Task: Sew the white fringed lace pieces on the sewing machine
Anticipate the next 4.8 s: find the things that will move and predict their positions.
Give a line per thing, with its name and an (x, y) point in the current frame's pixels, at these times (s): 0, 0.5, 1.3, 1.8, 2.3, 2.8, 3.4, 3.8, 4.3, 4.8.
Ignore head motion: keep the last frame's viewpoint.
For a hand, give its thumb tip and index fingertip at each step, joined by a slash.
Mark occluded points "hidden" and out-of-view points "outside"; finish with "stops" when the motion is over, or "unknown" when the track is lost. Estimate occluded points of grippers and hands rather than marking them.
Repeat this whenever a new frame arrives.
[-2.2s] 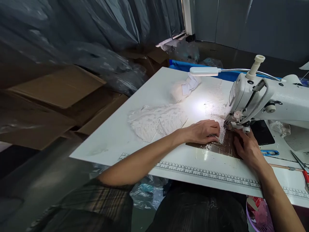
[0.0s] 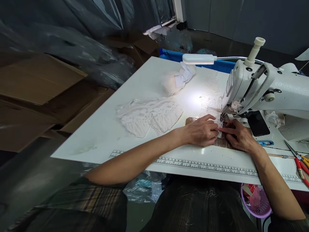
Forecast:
white fringed lace piece: (216, 119) (214, 115) (212, 111) (210, 109) (211, 106) (210, 104) (213, 106) stops
white fringed lace piece: hidden hidden hidden hidden hidden hidden hidden (152, 113) (196, 130) (207, 136)
left hand: (217, 136)/(213, 137) (215, 136)/(214, 133) (216, 137)/(216, 127) (217, 137)/(216, 124) (218, 136)/(219, 121) (218, 132)/(221, 111) (208, 125)/(201, 115) (171, 115)/(167, 119) (194, 125)/(197, 130) (200, 127)/(196, 126)
right hand: (226, 133)/(218, 130) (226, 132)/(218, 125) (226, 131)/(219, 124) (225, 130)/(219, 123) (234, 120)/(231, 127) (230, 127)/(226, 122) (229, 131)/(226, 125) (228, 132)/(224, 124) (223, 136)/(220, 127) (224, 136)/(220, 128)

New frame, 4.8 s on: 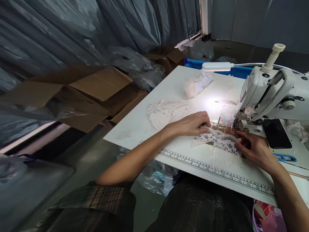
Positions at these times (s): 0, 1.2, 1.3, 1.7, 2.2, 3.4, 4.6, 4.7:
white fringed lace piece: (218, 140) (234, 140) (235, 140) (222, 139) (220, 137) (217, 136) stops
left hand: (212, 129)/(208, 128) (222, 129)/(222, 126) (223, 141)/(224, 137) (226, 143)/(223, 121) (218, 132)/(218, 121) (212, 129)/(215, 121) stops
right hand: (236, 142)/(233, 133) (249, 133)/(252, 139) (246, 135)/(252, 141) (229, 133)/(229, 129) (232, 138)/(227, 129) (232, 138)/(226, 131) (235, 140)/(227, 133) (233, 144)/(223, 138)

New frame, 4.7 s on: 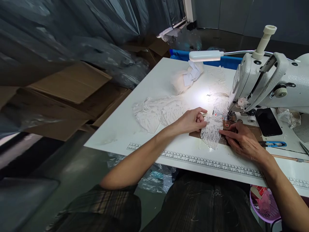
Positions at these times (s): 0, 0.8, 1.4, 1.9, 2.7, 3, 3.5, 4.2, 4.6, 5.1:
white fringed lace piece: (211, 130) (211, 130) (213, 132) (219, 131) (219, 129) (220, 129) (220, 128) (222, 123) (221, 120) (224, 121)
left hand: (207, 123)/(209, 114) (207, 120)/(208, 114) (218, 129)/(219, 124) (223, 127)/(224, 121) (223, 128)/(226, 122) (224, 129)/(227, 122) (224, 128)/(229, 120) (226, 122)/(227, 113) (221, 111)/(219, 105) (223, 130)/(219, 130)
right hand: (228, 137)/(218, 132) (225, 137)/(217, 131) (225, 136)/(217, 130) (229, 134)/(223, 128) (228, 133)/(222, 127) (228, 133)/(223, 127) (229, 132)/(223, 126) (229, 128)/(226, 121) (240, 125)/(238, 118) (236, 128)/(233, 121)

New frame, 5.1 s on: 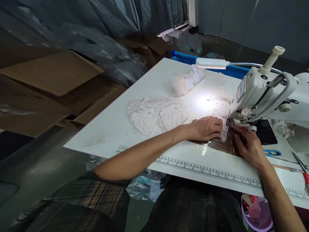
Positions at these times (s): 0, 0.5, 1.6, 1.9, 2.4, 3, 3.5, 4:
white fringed lace piece: (223, 128) (224, 128) (222, 128) (222, 127) (222, 122) (220, 117) (219, 112) (219, 108)
left hand: (222, 137)/(218, 137) (225, 130)/(223, 132) (222, 137)/(217, 139) (220, 141)/(217, 143) (219, 143)/(218, 139) (220, 141)/(221, 134) (222, 139)/(222, 130) (222, 138)/(222, 126)
right hand: (235, 136)/(232, 128) (231, 135)/(228, 130) (231, 139)/(224, 131) (231, 140)/(223, 133) (231, 138)/(224, 131) (231, 136)/(224, 127) (230, 136)/(225, 127) (238, 132)/(234, 131)

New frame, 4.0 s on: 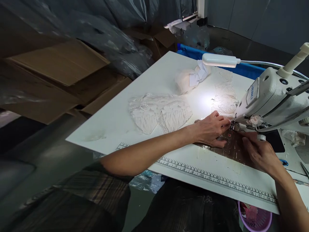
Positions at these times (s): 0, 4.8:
white fringed lace piece: (225, 110) (217, 124)
left hand: (226, 141)/(226, 129) (206, 117)/(198, 122)

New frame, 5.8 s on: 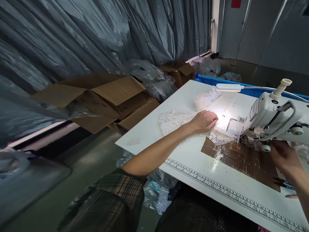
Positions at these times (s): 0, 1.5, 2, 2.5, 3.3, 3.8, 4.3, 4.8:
white fringed lace piece: (220, 135) (236, 124) stops
white fringed lace piece: hidden (185, 126) (242, 172) (237, 185) (238, 155) (225, 152) stops
left hand: (215, 120)/(215, 122) (197, 128)/(191, 131) (242, 164)/(234, 165) (232, 170)/(241, 155) (234, 156)/(236, 148) (225, 147)/(227, 136) (229, 148)/(229, 137) (227, 149)/(227, 138)

